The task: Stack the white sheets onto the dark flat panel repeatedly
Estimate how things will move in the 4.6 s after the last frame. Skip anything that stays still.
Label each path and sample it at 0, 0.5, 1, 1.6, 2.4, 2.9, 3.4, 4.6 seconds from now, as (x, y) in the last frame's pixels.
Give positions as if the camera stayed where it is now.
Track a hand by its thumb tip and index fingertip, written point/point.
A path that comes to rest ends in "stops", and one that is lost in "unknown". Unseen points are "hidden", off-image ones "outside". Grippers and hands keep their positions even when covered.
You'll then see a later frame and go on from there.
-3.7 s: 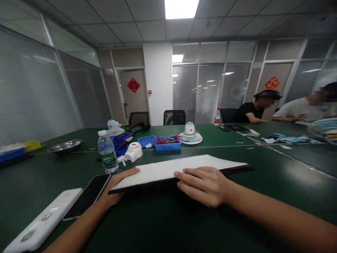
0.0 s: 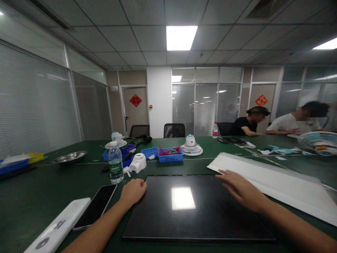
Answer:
translucent white sheet: (266, 181) (270, 181) (271, 181) (219, 190) (184, 196) (184, 196) (184, 196) hidden
translucent white sheet: hidden hidden hidden (273, 181) (273, 181) (274, 182) (258, 181) (183, 197)
left hand: (146, 183)/(143, 192) (154, 188)/(158, 183) (151, 185)/(154, 182) (147, 178)/(149, 177) (147, 182)/(149, 179) (147, 183)/(150, 179) (150, 181)/(151, 179) (147, 183)/(149, 177)
right hand: (229, 190)/(219, 179) (252, 183)/(245, 177) (253, 183)/(251, 184) (215, 209)/(209, 207) (234, 188)/(229, 176) (253, 184)/(251, 184) (238, 179)/(238, 179) (243, 184)/(238, 174)

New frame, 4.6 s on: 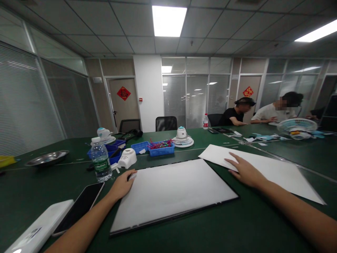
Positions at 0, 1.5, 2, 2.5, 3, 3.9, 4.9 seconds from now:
translucent white sheet: (255, 167) (191, 184) (178, 185) (175, 188) (175, 188) (175, 188) hidden
opaque white sheet: hidden (248, 163) (248, 163) (248, 163) (225, 164) (196, 184) (180, 187)
left hand: (133, 178)/(137, 171) (132, 182)/(133, 180) (139, 192)/(139, 183) (136, 193)/(139, 188) (132, 189)/(135, 190) (130, 185)/(134, 183) (133, 191)/(136, 188)
right hand: (229, 170)/(225, 161) (204, 212)/(190, 201) (204, 200)/(197, 191) (231, 166)/(233, 164) (220, 166)/(220, 163) (205, 211)/(197, 207) (193, 218)/(177, 205)

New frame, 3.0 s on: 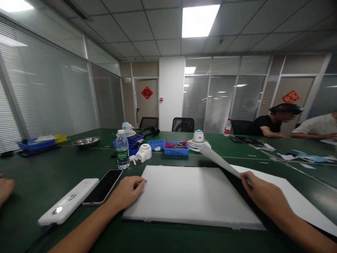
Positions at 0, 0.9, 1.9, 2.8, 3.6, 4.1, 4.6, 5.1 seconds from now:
dark flat panel: hidden hidden hidden hidden (187, 210) (187, 206) (186, 214) (194, 208)
opaque white sheet: (250, 179) (212, 194) (193, 191) (188, 190) (183, 184) (185, 183) (185, 187) (188, 187)
left hand: (146, 181)/(148, 183) (145, 177)/(148, 176) (146, 183)/(149, 181) (151, 189)/(150, 177) (138, 193)/(147, 177) (143, 187)/(152, 178) stops
right hand: (243, 180)/(243, 177) (219, 226)/(210, 219) (204, 229)/(188, 209) (197, 227)/(189, 222) (201, 220)/(195, 219) (204, 223)/(196, 221) (200, 213)/(195, 208) (209, 207)/(207, 209)

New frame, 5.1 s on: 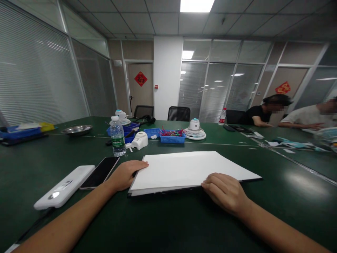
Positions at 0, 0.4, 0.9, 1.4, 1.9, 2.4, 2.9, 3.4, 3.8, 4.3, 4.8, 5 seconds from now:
dark flat panel: (192, 188) (194, 186) (225, 162) (266, 169) (268, 165) (212, 198) (176, 216) stops
opaque white sheet: (187, 169) (187, 168) (225, 157) (240, 159) (253, 161) (265, 163) (265, 163) (268, 166) (251, 160) (176, 187) (175, 183) (175, 183)
left hand: (140, 173)/(149, 165) (138, 169)/(147, 162) (142, 166)/(144, 160) (142, 169)/(144, 167) (141, 169)/(143, 167) (129, 153)/(139, 159) (144, 175)/(148, 166) (144, 170)/(145, 164) (141, 165)/(136, 160) (139, 164)/(138, 159) (139, 165)/(138, 162) (139, 167)/(138, 161)
right hand: (207, 186)/(205, 188) (209, 187)/(203, 183) (240, 166)/(235, 160) (270, 163)/(265, 160) (275, 163)/(263, 153) (226, 229)/(210, 217) (249, 167)/(248, 159) (262, 171)/(263, 175) (252, 169)/(242, 159) (207, 216)/(199, 212) (244, 171)/(238, 159) (261, 172)/(260, 171)

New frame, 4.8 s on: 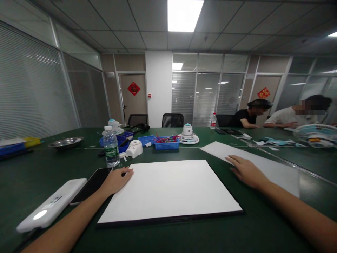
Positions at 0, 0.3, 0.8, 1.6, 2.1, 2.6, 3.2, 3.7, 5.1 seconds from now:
translucent white sheet: hidden hidden hidden hidden hidden hidden hidden (262, 166) (250, 165)
translucent white sheet: hidden hidden (246, 161) (246, 161) (246, 161) (246, 161) (250, 163) (223, 161) (171, 182)
translucent white sheet: (252, 164) (251, 164) (231, 160) (169, 190) (171, 187) (171, 185) (171, 182) (171, 182) hidden
right hand: (232, 169)/(226, 159) (247, 169)/(247, 168) (236, 166)/(237, 167) (196, 222)/(188, 210) (197, 221)/(182, 204) (197, 217)/(184, 197) (242, 167)/(244, 165) (219, 171)/(219, 172) (238, 165)/(241, 168)

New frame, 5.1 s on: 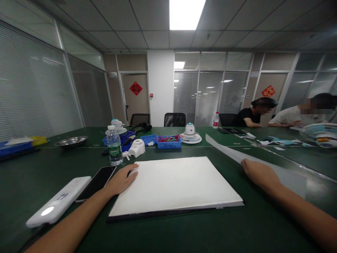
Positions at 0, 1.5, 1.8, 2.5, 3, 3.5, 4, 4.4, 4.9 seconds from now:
dark flat panel: (176, 212) (176, 212) (177, 203) (192, 183) (196, 172) (234, 156) (255, 161) (252, 161) (199, 182)
translucent white sheet: (255, 165) (170, 182) (173, 178) (187, 170) (193, 163) hidden hidden hidden (267, 166)
left hand: (138, 172)/(138, 166) (136, 179)/(140, 169) (136, 175)/(140, 167) (143, 180)/(148, 168) (141, 175)/(144, 160) (139, 173)/(143, 172) (142, 174)/(143, 175) (143, 174)/(144, 174) (135, 163)/(140, 168)
right hand: (242, 165)/(245, 168) (206, 214)/(197, 195) (211, 212)/(200, 210) (229, 190)/(219, 189) (228, 170)/(221, 165) (253, 151)/(252, 145) (272, 150)/(273, 149) (272, 149)/(272, 149) (248, 194)/(235, 187)

